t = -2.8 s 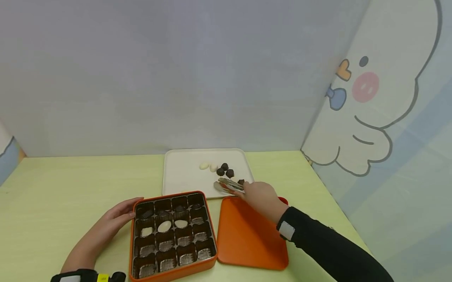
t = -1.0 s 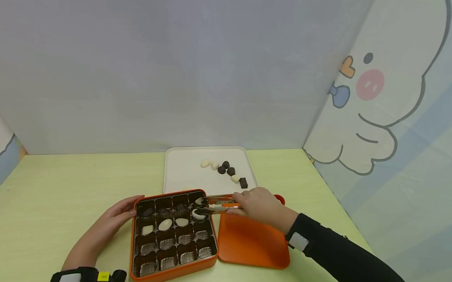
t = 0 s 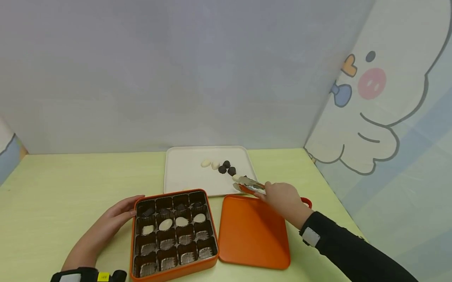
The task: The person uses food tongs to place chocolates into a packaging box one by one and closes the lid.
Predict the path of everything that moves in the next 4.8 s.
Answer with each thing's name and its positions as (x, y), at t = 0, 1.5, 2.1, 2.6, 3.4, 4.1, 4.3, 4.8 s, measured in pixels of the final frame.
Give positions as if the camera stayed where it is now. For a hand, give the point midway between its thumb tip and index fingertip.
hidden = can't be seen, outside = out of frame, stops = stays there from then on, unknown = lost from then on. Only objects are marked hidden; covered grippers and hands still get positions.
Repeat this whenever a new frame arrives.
metal food tongs with red handles: (258, 188) (247, 181) (237, 181) (245, 176) (236, 180) (208, 197) (202, 208) (185, 230)
white heart-shaped chocolate: (236, 177) (234, 177) (214, 185) stops
dark oval chocolate: (232, 171) (232, 171) (232, 171) (227, 173) (220, 171) (182, 192) (171, 204) (151, 232)
right hand: (255, 190) (246, 184) (237, 183) (244, 182) (234, 183) (212, 195) (206, 206) (193, 223)

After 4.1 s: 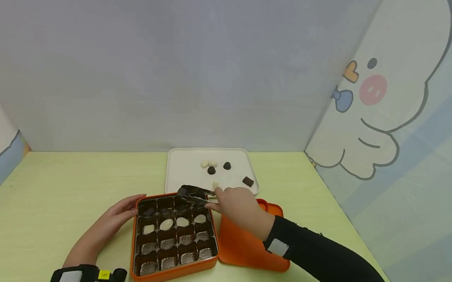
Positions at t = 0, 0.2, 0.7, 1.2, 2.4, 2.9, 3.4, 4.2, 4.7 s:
metal food tongs with red handles: (209, 197) (202, 208) (185, 230) (185, 233) (234, 194) (236, 186) (228, 177) (229, 185) (227, 185)
dark oval chocolate: (183, 192) (172, 204) (152, 231) (148, 245) stops
right hand: (212, 196) (207, 206) (194, 224) (191, 225) (232, 195) (234, 188) (229, 182) (229, 189) (228, 189)

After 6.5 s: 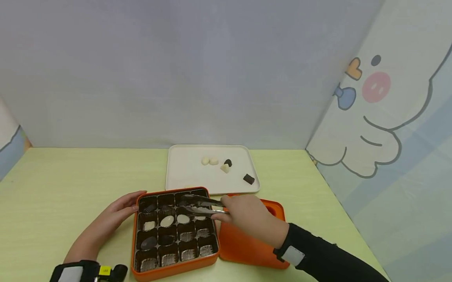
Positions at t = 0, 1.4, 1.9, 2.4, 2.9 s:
metal food tongs with red handles: (215, 207) (244, 176) (242, 176) (243, 182) (251, 176)
white heart-shaped chocolate: (225, 168) (221, 169) (220, 171) (219, 179) (218, 182)
right hand: (218, 206) (243, 178) (241, 179) (241, 179) (248, 179)

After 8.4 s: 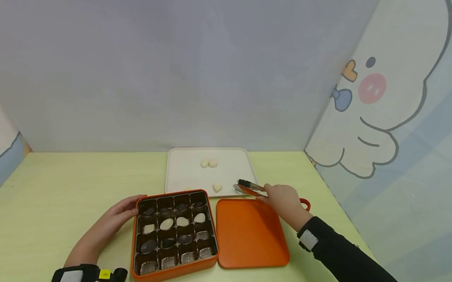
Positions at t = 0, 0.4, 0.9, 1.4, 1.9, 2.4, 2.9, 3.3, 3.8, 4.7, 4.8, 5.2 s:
metal food tongs with red handles: (260, 191) (252, 189) (239, 201) (235, 218) (233, 214) (244, 195) (241, 191) (239, 191) (238, 189) (196, 230) (193, 233) (184, 248)
white heart-shaped chocolate: (218, 187) (218, 187) (218, 187) (218, 187) (218, 187) (218, 187) (218, 187) (218, 186) (214, 182) (160, 230) (156, 235) (148, 252)
dark rectangular chocolate: (243, 184) (232, 181) (213, 195) (206, 214) (202, 232) stops
right hand: (255, 193) (248, 191) (237, 202) (235, 215) (234, 212) (243, 198) (239, 193) (235, 192) (236, 191) (202, 225) (200, 228) (193, 239)

